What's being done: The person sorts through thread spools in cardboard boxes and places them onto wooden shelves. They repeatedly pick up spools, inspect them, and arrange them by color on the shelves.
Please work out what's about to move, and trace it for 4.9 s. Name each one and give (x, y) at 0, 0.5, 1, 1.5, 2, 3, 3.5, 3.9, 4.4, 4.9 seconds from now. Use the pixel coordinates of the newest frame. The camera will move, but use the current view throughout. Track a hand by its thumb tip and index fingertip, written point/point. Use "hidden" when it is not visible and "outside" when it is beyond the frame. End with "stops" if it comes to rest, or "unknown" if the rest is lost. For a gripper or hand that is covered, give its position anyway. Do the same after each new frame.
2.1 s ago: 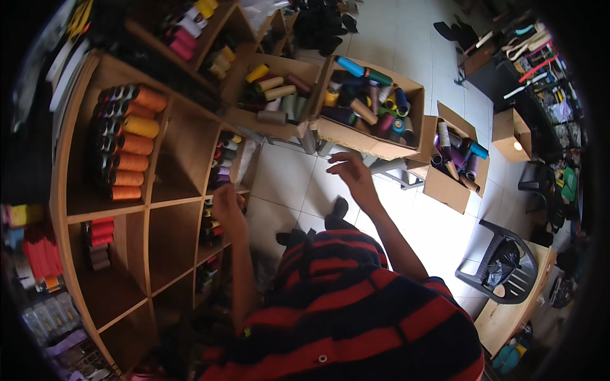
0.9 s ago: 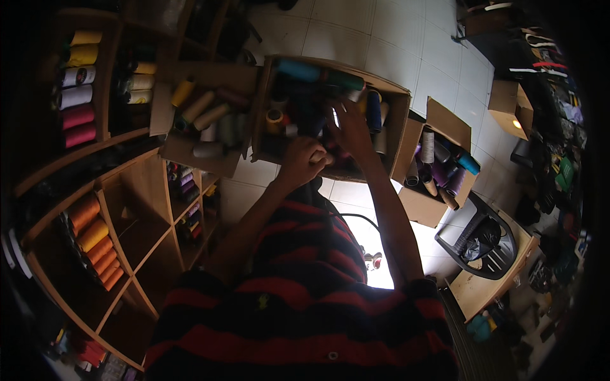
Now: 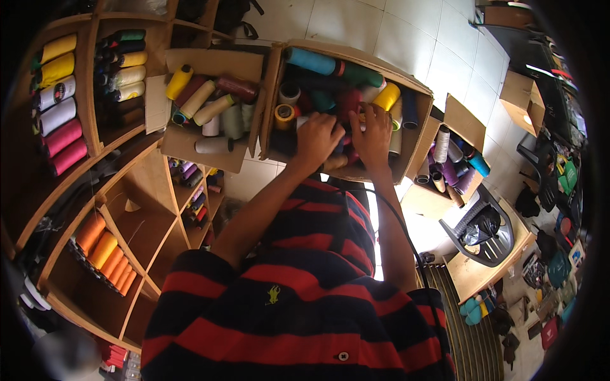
red thread spool: hidden hidden hidden hidden hidden (328, 114) (312, 104) (311, 113) (336, 199) (348, 283)
dark red thread spool: (351, 103) (375, 142) (396, 143) (395, 106) (396, 106) (396, 106) (396, 106) (396, 106) (396, 106) hidden
navy thread spool: (338, 118) (338, 118) (349, 124) (351, 151) (353, 163) (387, 147) (379, 92) stops
white spool with black label: (303, 123) (303, 123) (303, 123) (303, 123) (330, 113) (317, 92) stops
left hand: (344, 124)/(333, 123) (328, 116)/(320, 96) (351, 125)/(346, 112) (348, 165)/(354, 139) (324, 127)/(328, 104) (310, 111)/(308, 100) (276, 101)/(283, 103) (276, 119)/(295, 118) (310, 181)/(303, 179) (316, 259)/(324, 254)
right hand: (352, 115)/(363, 103) (385, 149)/(386, 124) (392, 148)/(404, 140) (359, 122)/(357, 107) (342, 185)/(364, 157) (372, 157)/(393, 145) (377, 107)/(388, 86) (314, 154)/(307, 140) (330, 172)/(340, 171) (336, 244)/(338, 237)

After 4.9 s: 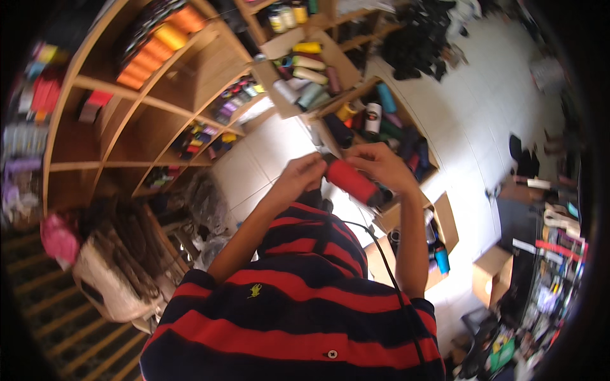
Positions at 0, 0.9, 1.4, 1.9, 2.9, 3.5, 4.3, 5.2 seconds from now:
red thread spool: (351, 181) (122, 198) (87, 169) (86, 121) (84, 122) (84, 122) hidden hidden
pair of cream thread spools: (310, 70) (310, 70) (310, 70) (310, 70) (310, 70) (310, 70) (311, 70) (319, 84)
left hand: (325, 165)/(327, 174) (144, 200)/(153, 188) (108, 168)/(116, 162) (126, 173)/(131, 166) (135, 177)/(142, 171) (190, 127)/(191, 135) (284, 80)/(287, 64) (305, 61)/(305, 47)
right hand: (348, 165)/(348, 168) (145, 190)/(147, 186) (102, 166)/(102, 156) (98, 119)/(98, 109) (103, 125)/(103, 116) (247, 144)/(250, 141) (302, 93)/(316, 69) (310, 89)/(334, 76)

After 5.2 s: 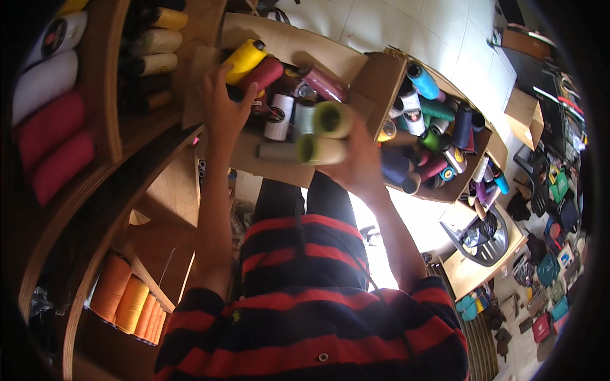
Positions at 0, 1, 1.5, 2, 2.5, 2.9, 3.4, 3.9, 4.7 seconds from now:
pair of cream thread spools: (327, 135) (431, 156) (312, 140) (425, 152) (412, 137) (411, 145) stops
yellow thread spool: (242, 61) (242, 61) (242, 61) (242, 61) (242, 61) (235, 68) (268, 107) (256, 111) (256, 111)
pale pink thread spool: (279, 116) (279, 116) (282, 116) (284, 116) (260, 131) stops
crimson thread spool: (261, 75) (261, 75) (261, 75) (261, 75) (261, 75) (254, 96) (280, 95) (306, 95) (306, 95)
left hand: (255, 86)/(230, 65) (312, 115)/(278, 71) (302, 154)/(285, 124) (287, 125)/(280, 101) (253, 145)/(248, 126) (245, 81)/(227, 71) (269, 124)/(265, 116) (231, 74)/(236, 66) (218, 82)/(220, 71)
right hand: (321, 152)/(342, 108) (404, 176)/(425, 147) (308, 171)/(328, 135) (417, 167)/(434, 153) (415, 156)/(425, 129) (270, 94)/(256, 76) (260, 81)/(250, 68) (247, 90)/(246, 77) (258, 119)/(263, 95)

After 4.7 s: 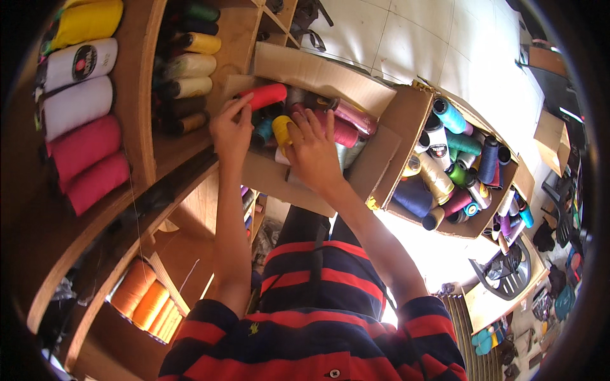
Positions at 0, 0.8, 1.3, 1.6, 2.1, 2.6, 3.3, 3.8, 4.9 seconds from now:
red thread spool: (262, 96) (237, 333) (193, 346) (166, 329) (172, 333) (171, 331) (154, 321) (148, 313) (152, 320)
left hand: (249, 109)/(251, 98) (264, 318)/(242, 311) (207, 333)/(199, 333) (173, 316)/(173, 317) (177, 320)/(175, 323) (177, 319)/(175, 322) (164, 307)/(163, 311) (155, 299)/(149, 305) (167, 336)/(164, 331)
right hand: (287, 147)/(292, 124) (247, 322)/(226, 311) (203, 338)/(191, 330) (176, 319)/(168, 313) (143, 323)/(139, 325) (146, 309)/(143, 308) (157, 334)/(155, 334) (177, 316)/(174, 317) (284, 296)/(278, 295)

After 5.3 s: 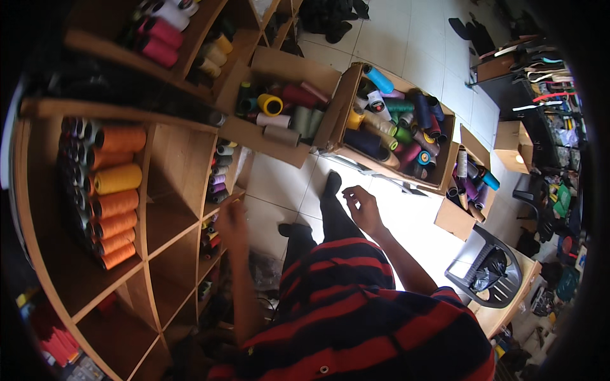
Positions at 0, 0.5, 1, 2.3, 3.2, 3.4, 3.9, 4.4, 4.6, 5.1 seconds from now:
maroon spool with yellow label: hidden hidden hidden (267, 93) (258, 92) (259, 93) (259, 94) (259, 93) (260, 93) (255, 91)
plastic-wrapped maroon spool: (315, 92) (315, 92) (304, 95) (391, 108) stops
grey thread spool: hidden hidden hidden (307, 102) (307, 102) (307, 102) (305, 112) (306, 113) (312, 121) (310, 115)
crimson thread spool: (298, 96) (304, 98) (273, 73) stops
left hand: (236, 205)/(233, 198) (298, 110)/(302, 88) (282, 103)/(275, 91) (253, 93)/(260, 85) (242, 91)/(249, 83) (241, 93)/(248, 85) (242, 93)/(249, 86) (242, 93)/(248, 86) (246, 94)/(251, 86) (237, 93)/(242, 84)
right hand: (348, 197)/(345, 193) (363, 145)/(361, 139) (309, 108)/(316, 89) (314, 136)/(318, 125) (294, 122)/(303, 112) (294, 123)/(305, 113) (303, 120)/(309, 118) (299, 120)/(304, 123) (303, 125)/(310, 130) (278, 127)/(278, 107)

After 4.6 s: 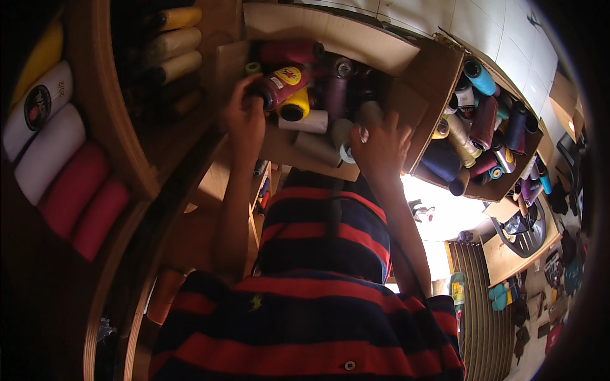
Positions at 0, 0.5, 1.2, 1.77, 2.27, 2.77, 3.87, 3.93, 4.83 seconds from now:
pair of cream thread spools: (461, 141) (461, 141) (461, 141) (461, 141) (461, 141) (461, 141) (461, 141) (465, 145) (457, 100)
yellow thread spool: (295, 105) (295, 105) (271, 78) (364, 95) (361, 84) stops
maroon spool with yellow label: (280, 86) (271, 88) (262, 135) (291, 122) (329, 94) (329, 95) (486, 133) (490, 145) (499, 178)
grey thread spool: (370, 116) (365, 103) (365, 103) (365, 103) (365, 103) (365, 103) (365, 103) (365, 103) hidden
teal thread spool: hidden hidden (252, 101) (252, 101) (252, 101) (264, 89) hidden hidden hidden
left hand: (258, 97)/(261, 76) (243, 103)/(245, 81) (238, 151)/(239, 133) (266, 143)/(269, 125) (318, 117)/(315, 100) (274, 97)/(265, 87) (452, 136)/(467, 125) (454, 140)/(472, 130) (454, 155)/(461, 142)
right hand: (357, 129)/(367, 127) (320, 127)/(315, 98) (302, 94)/(280, 82) (372, 99)/(393, 92) (328, 110)/(327, 78) (334, 128)/(325, 90) (468, 151)/(487, 136) (483, 160)/(500, 149) (496, 189)/(509, 178)

